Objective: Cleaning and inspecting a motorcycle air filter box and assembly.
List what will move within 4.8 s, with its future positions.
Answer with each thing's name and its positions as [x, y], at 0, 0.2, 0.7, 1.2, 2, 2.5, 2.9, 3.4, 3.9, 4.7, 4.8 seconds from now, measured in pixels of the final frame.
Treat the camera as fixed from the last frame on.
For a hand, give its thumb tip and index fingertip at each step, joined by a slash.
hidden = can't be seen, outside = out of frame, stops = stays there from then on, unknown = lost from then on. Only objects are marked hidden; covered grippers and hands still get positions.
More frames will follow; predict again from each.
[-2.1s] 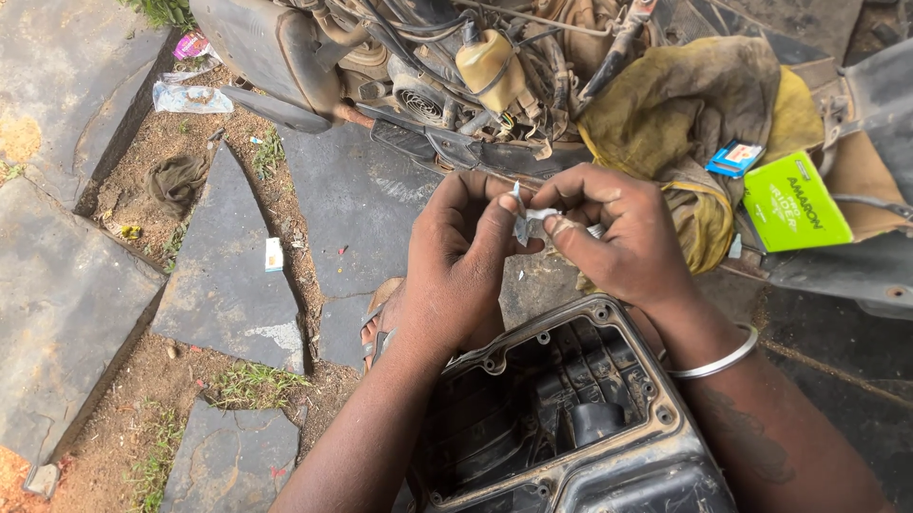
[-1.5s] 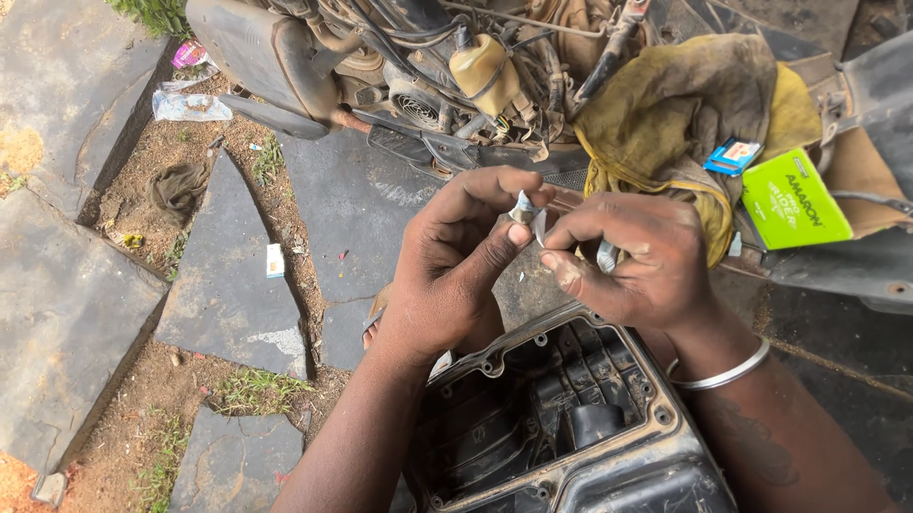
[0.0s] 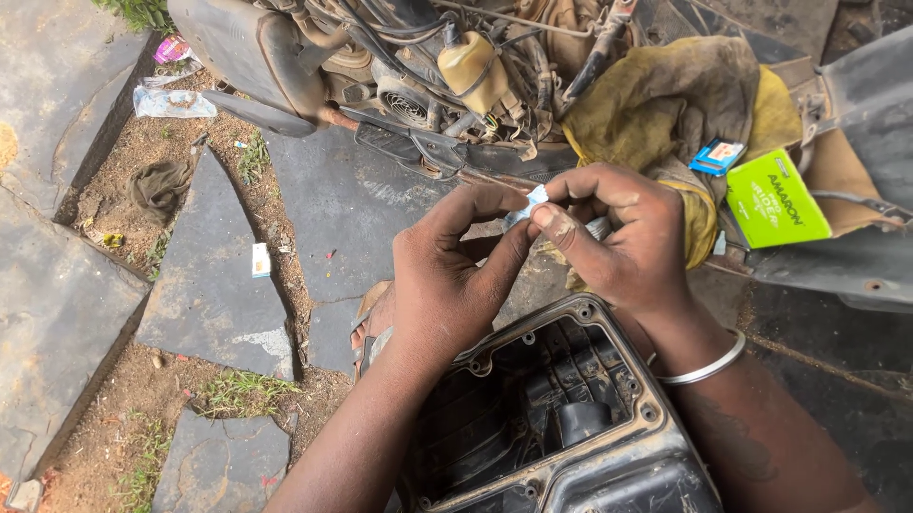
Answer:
pale blue-white putty wrapper: [529, 204] [528, 201] [524, 206] [526, 204] [529, 204] [531, 212] [529, 233] [508, 215] [493, 198] [506, 186] [506, 188]
beige epoxy putty piece: hidden hidden hidden hidden hidden hidden hidden [501, 204] [509, 200] [520, 194] [522, 195]
pale green-white putty wrapper: [598, 227] [597, 226] [596, 225] [594, 223] [596, 220] [588, 226] [594, 222] [601, 216] [610, 210] hidden hidden
left hand: [534, 224]/[525, 208] [533, 225]/[523, 208] [527, 226]/[522, 201] [533, 228]/[525, 208] [531, 224]/[524, 205] [524, 223]/[524, 208] [511, 213]/[520, 212] [472, 187]/[484, 179] [466, 180]/[477, 183] [493, 201]/[501, 202] [490, 198]/[497, 199]
right hand: [542, 212]/[547, 201] [547, 215]/[545, 199] [561, 207]/[548, 207] [541, 214]/[545, 203] [543, 205]/[547, 196] [546, 221]/[548, 210] [565, 216]/[564, 224] [563, 237]/[572, 237] [568, 203]/[569, 193] [521, 211]/[521, 195] [525, 208]/[524, 194]

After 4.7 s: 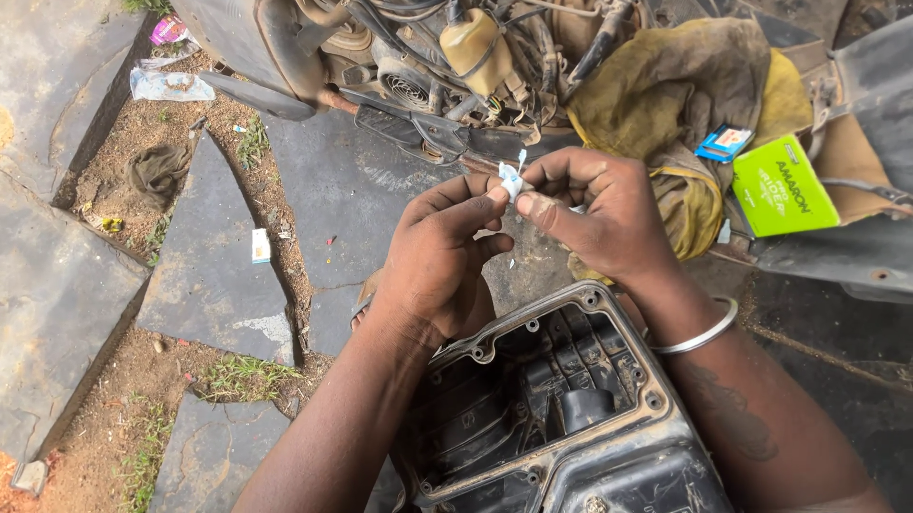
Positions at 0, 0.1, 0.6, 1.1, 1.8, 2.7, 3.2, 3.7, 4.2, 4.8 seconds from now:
pale blue-white putty wrapper: [511, 178] [512, 180] [512, 176] [513, 188] [517, 182] [523, 204] [512, 129] [673, 140] stops
beige epoxy putty piece: [525, 187] [527, 187] [531, 185] [535, 192] [536, 197] [522, 220] [520, 253] [510, 233] [499, 212] hidden
pale green-white putty wrapper: hidden hidden hidden [581, 212] [580, 218] [570, 241] [564, 254] [611, 226] [595, 180] [567, 195]
left hand: [497, 194]/[505, 194] [494, 190]/[501, 191] [493, 183]/[507, 183] [498, 197]/[516, 192] [517, 204]/[517, 199] [495, 186]/[515, 196] [538, 117]/[528, 120] [661, 76]/[646, 79] [510, 165]/[526, 168] [552, 203]/[547, 200]
right hand: [525, 204]/[526, 188] [529, 201]/[528, 187] [537, 204]/[530, 182] [526, 213]/[530, 192] [523, 221]/[531, 192] [561, 205]/[557, 208] [512, 266]/[507, 251] [557, 236]/[574, 214] [593, 194]/[565, 136] [569, 217]/[573, 162]

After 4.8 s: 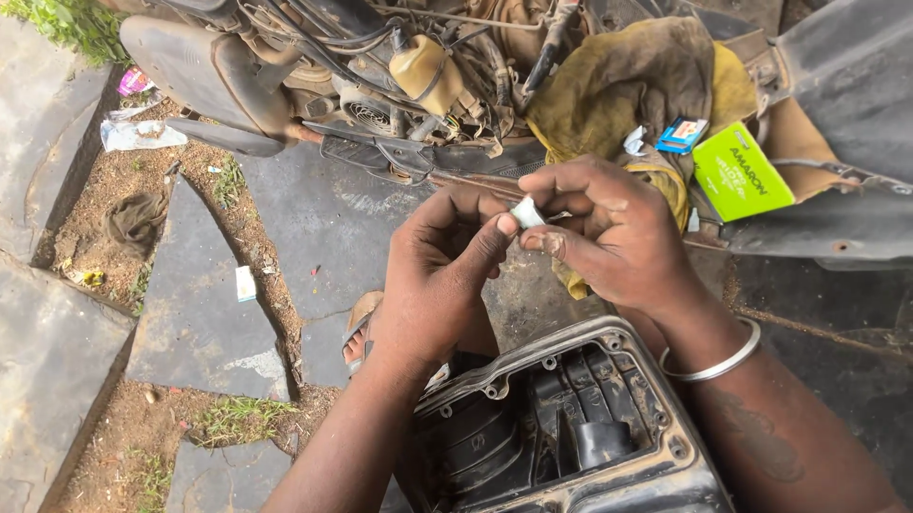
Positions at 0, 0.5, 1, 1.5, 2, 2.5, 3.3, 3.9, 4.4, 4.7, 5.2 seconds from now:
pale green-white putty wrapper: [526, 214] [523, 231] [514, 231] [506, 231] [520, 200] [519, 215] [530, 247] [513, 253] [507, 241] [534, 199] [518, 198]
left hand: [511, 223]/[508, 220] [508, 226]/[505, 219] [502, 229]/[501, 235] [492, 208]/[507, 217] [519, 229]/[515, 208] [521, 240]/[516, 213] [518, 241]/[513, 239] [503, 226]/[509, 240] [499, 214]/[511, 219] [514, 237]/[516, 217] [492, 216]/[487, 215]
right hand: [532, 234]/[529, 182] [532, 232]/[532, 213] [521, 236]/[521, 221] [520, 225]/[520, 211] [534, 204]/[535, 187] [531, 225]/[539, 215] [541, 256]/[542, 241] [527, 242]/[528, 227] [527, 220]/[536, 215] [562, 182]/[559, 170] [552, 202]/[545, 185]

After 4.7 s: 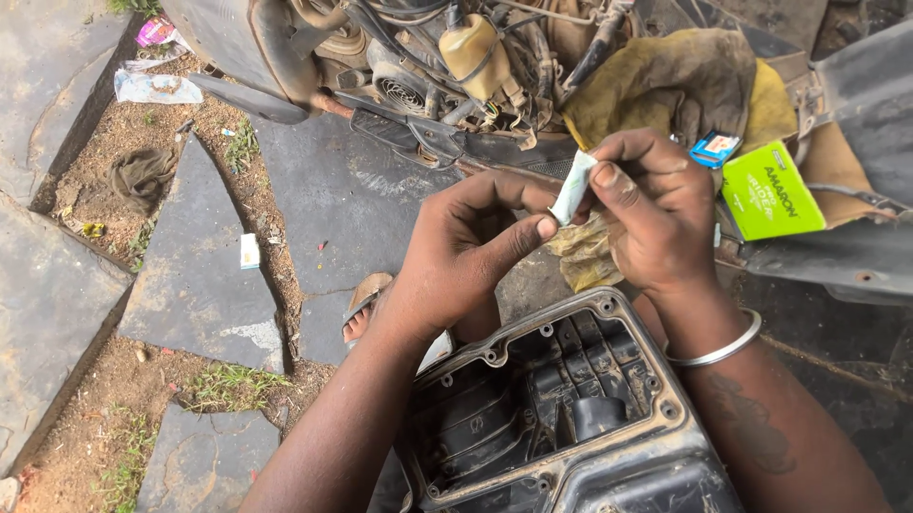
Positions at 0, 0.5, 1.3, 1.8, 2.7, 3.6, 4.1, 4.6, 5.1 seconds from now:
pale green-white putty wrapper: [572, 188] [554, 186] [544, 223] [554, 217] [513, 209] [516, 187] [514, 174] [523, 189] [530, 190]
dark grey epoxy putty piece: hidden hidden hidden hidden [507, 208] [516, 191] [523, 180] [532, 194] hidden
left hand: [550, 226]/[552, 205] [525, 203]/[520, 201] [514, 219]/[517, 225] [551, 230]/[548, 206] [486, 170]/[501, 184] [487, 173]/[494, 180] [519, 192]/[503, 177] [535, 207]/[513, 195] [529, 218]/[514, 208]
right hand: [601, 173]/[599, 161] [590, 193]/[584, 176] [573, 227]/[572, 215] [566, 227]/[568, 221] [558, 236]/[559, 226] [528, 228]/[536, 192] [544, 199]/[545, 185] [546, 192]/[546, 179] [548, 196]/[552, 185]

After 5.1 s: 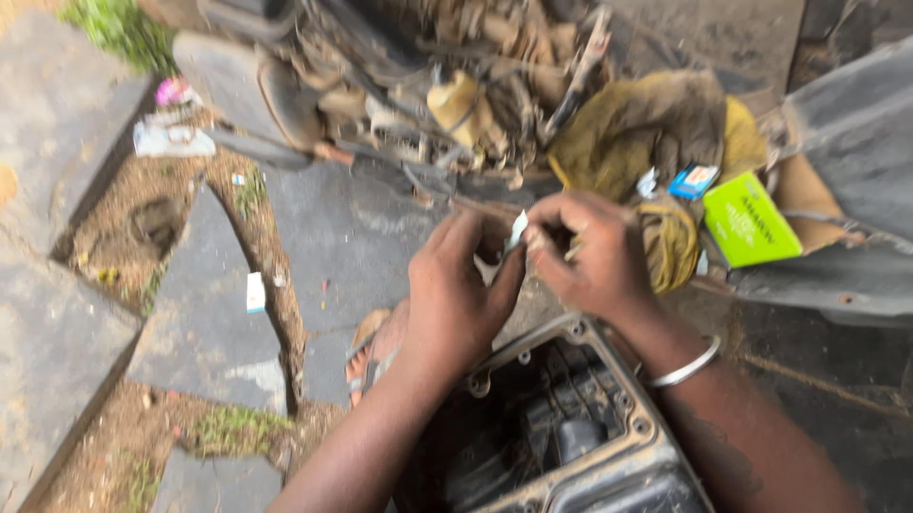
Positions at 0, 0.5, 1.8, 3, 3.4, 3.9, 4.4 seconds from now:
dark grey epoxy putty piece: hidden hidden [509, 227] [519, 233] [526, 235] [523, 241] [519, 245]
left hand: [516, 253]/[502, 244] [512, 255]/[503, 247] [511, 242]/[510, 232] [519, 251]/[515, 239] [511, 244]/[510, 235] [499, 238]/[505, 236] [497, 245]/[502, 240]
right hand: [533, 233]/[536, 223] [535, 244]/[536, 245] [537, 240]/[532, 227] [542, 238]/[536, 233] [526, 254]/[532, 228] [524, 256]/[527, 232] [519, 257]/[520, 238]

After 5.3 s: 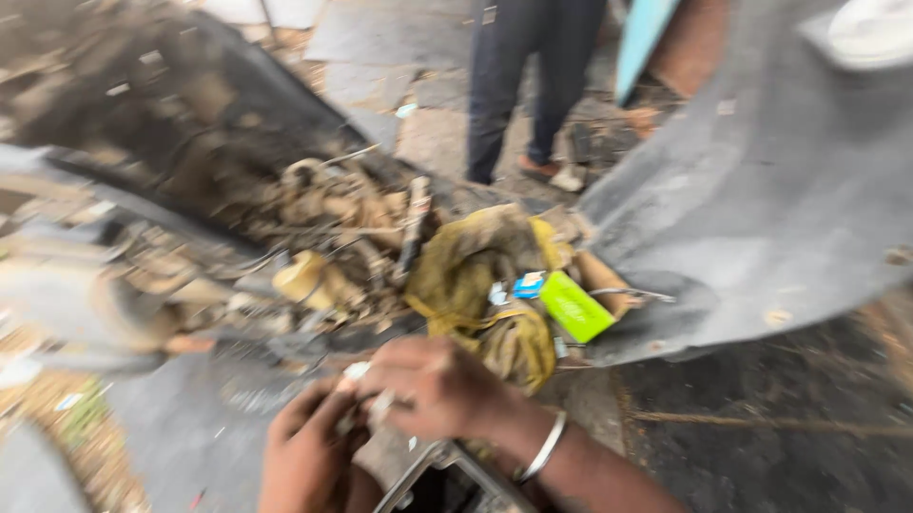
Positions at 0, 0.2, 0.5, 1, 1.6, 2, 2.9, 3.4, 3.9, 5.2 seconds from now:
pale green-white putty wrapper: [357, 373] [359, 369] [363, 365] [361, 378] [369, 383] [376, 381] [354, 352] [369, 359] stops
dark grey epoxy putty piece: hidden hidden hidden hidden hidden [392, 379] [379, 356] [393, 362] [397, 363] [385, 369]
left hand: [344, 386]/[354, 386] [353, 377]/[363, 379] [363, 372]/[377, 377] [366, 386]/[371, 392] [373, 389]/[374, 400] [369, 388]/[371, 396] [364, 381]/[365, 371] [373, 391]/[366, 370] [374, 392]/[374, 376] [364, 377]/[379, 374]
right hand: [373, 410]/[366, 386] [371, 396]/[369, 375] [377, 377]/[382, 365] [382, 397]/[370, 379] [383, 392]/[382, 380] [394, 357]/[392, 359] [390, 383]/[376, 356] [397, 372]/[390, 356] stops

